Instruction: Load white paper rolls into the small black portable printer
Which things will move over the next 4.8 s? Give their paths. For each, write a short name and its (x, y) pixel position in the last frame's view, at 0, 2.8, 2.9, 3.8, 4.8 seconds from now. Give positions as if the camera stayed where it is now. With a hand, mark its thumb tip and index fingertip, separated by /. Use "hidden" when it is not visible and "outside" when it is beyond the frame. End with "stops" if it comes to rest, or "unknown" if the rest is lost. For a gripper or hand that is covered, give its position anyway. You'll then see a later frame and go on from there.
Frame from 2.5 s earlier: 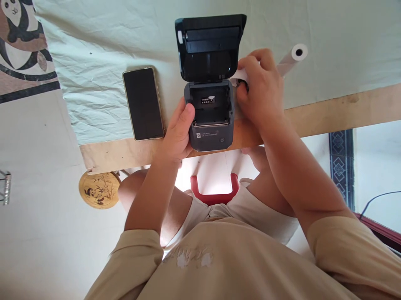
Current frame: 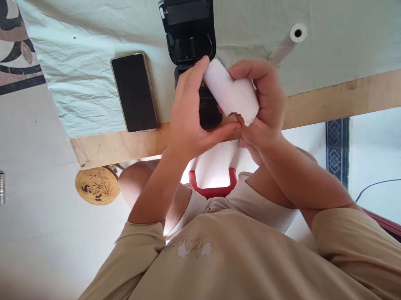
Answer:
white paper roll with wide black core: (228, 90) (228, 52) (229, 53) (253, 62) (209, 103)
right hand: (236, 107)/(231, 82) (232, 39)/(217, 59) (235, 34)/(220, 60) (247, 75)/(252, 47) (218, 115)/(213, 115)

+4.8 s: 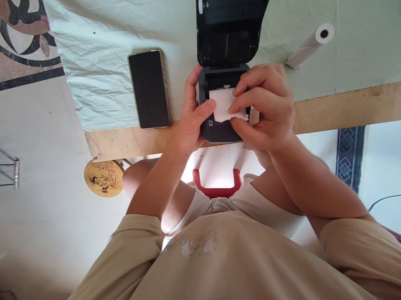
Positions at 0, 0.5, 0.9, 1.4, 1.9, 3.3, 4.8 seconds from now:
small black portable printer: (224, 85) (230, 89) (228, 101) (225, 101) (227, 92) (231, 83) (226, 83)
white paper roll with wide black core: (227, 103) (230, 105) (231, 124) (228, 130) (224, 119) (229, 93) hidden
left hand: (210, 109)/(205, 66) (228, 115)/(212, 65) (229, 112)/(210, 64) (217, 101)/(216, 85) (198, 77)/(222, 81) (200, 81)/(228, 85) (201, 84)/(222, 85)
right hand: (235, 116)/(230, 115) (293, 48)/(279, 21) (271, 57)/(249, 58) (233, 106)/(236, 63) (240, 84)/(242, 51) (284, 6)/(268, 50) unknown

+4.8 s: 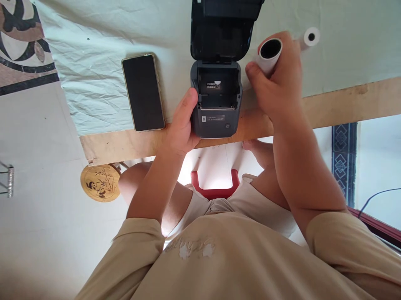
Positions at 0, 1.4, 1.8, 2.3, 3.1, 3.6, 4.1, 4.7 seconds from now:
small black portable printer: (217, 85) (217, 84) (221, 90) (217, 81) (214, 89) (211, 98) (215, 99) (209, 96)
white paper roll with narrow core: (307, 40) (291, 34) (225, 84) (217, 100) (214, 104) (211, 127) (214, 128) (208, 121)
left hand: (193, 87)/(213, 88) (197, 90)/(211, 90) (208, 93)/(214, 86) (202, 95)/(207, 91) (211, 107)/(207, 94) (191, 98)/(200, 98) (202, 98)/(208, 90) (179, 87)/(203, 87)

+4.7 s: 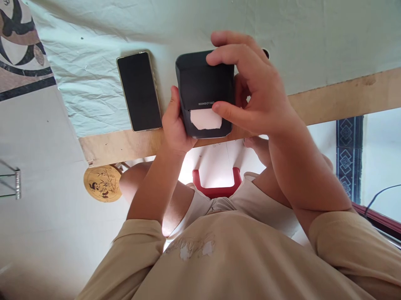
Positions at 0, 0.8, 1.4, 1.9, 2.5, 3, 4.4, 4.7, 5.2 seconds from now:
small black portable printer: (206, 92) (216, 81) (217, 88) (214, 83) (215, 83) (214, 83) (212, 92) (215, 92) (213, 80)
white paper roll with wide black core: (266, 54) (266, 54) (266, 54) (266, 54) (266, 54) (248, 66) (216, 86) (215, 83) (205, 96)
white paper roll with narrow core: (206, 118) (219, 91) (219, 98) (326, 23) (296, 38) (292, 42) stops
left hand: (174, 84)/(199, 83) (193, 87)/(209, 88) (204, 92)/(213, 83) (191, 86)/(209, 87) (190, 87)/(209, 87) (190, 87)/(208, 87) (193, 86)/(205, 86) (199, 85)/(209, 83) (207, 99)/(204, 84)
right hand: (218, 103)/(207, 64) (277, 31)/(274, 49) (228, 103)/(223, 95) (338, 33)/outside (279, 60)/(290, 34) (256, 90)/(249, 54) (224, 93)/(221, 66) (227, 87)/(221, 89) (218, 109)/(215, 111)

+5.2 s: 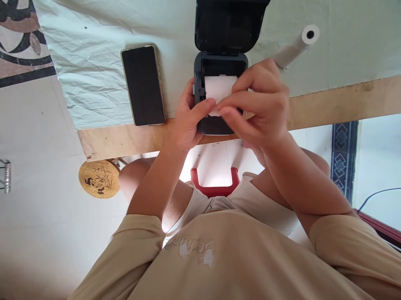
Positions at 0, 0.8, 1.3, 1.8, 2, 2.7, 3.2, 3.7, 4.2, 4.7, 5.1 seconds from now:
small black portable printer: (221, 77) (222, 88) (224, 94) (222, 92) (221, 91) (222, 91) (229, 86) (229, 80) (224, 80) stops
white paper roll with wide black core: (220, 89) (222, 109) (219, 124) (219, 119) (218, 118) (219, 117) (225, 103) (230, 94) (271, 76) (278, 60) (264, 65)
left hand: (214, 96)/(211, 81) (218, 103)/(210, 87) (212, 95)/(216, 86) (213, 92)/(213, 84) (212, 89)/(215, 87) (188, 78)/(221, 77) (193, 73)/(223, 77) (213, 84)/(226, 83) (205, 81)/(217, 80) (201, 81)/(213, 83) (196, 83)/(210, 85)
right hand: (226, 106)/(221, 108) (242, 103)/(237, 81) unknown

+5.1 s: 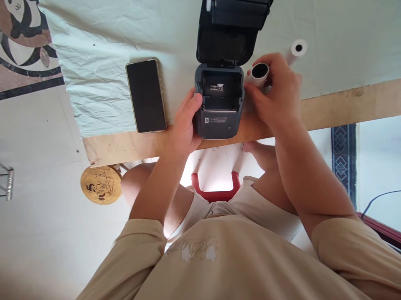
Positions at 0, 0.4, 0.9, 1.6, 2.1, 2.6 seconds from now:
small black portable printer: (219, 88) (220, 89) (221, 89) (217, 97) (215, 87) (219, 89)
white paper roll with narrow core: (296, 51) (296, 51) (287, 55) (228, 87) (218, 99) (218, 103)
left hand: (196, 93)/(209, 94) (198, 92)/(210, 93) (192, 93)/(207, 94) (209, 99)/(213, 89) (198, 93)/(208, 94) (214, 109)/(208, 97)
right hand: (248, 90)/(251, 72) (264, 85)/(264, 54) (281, 75)/(288, 34) (236, 98)/(229, 85) (228, 102)/(220, 109) (267, 54)/(264, 10)

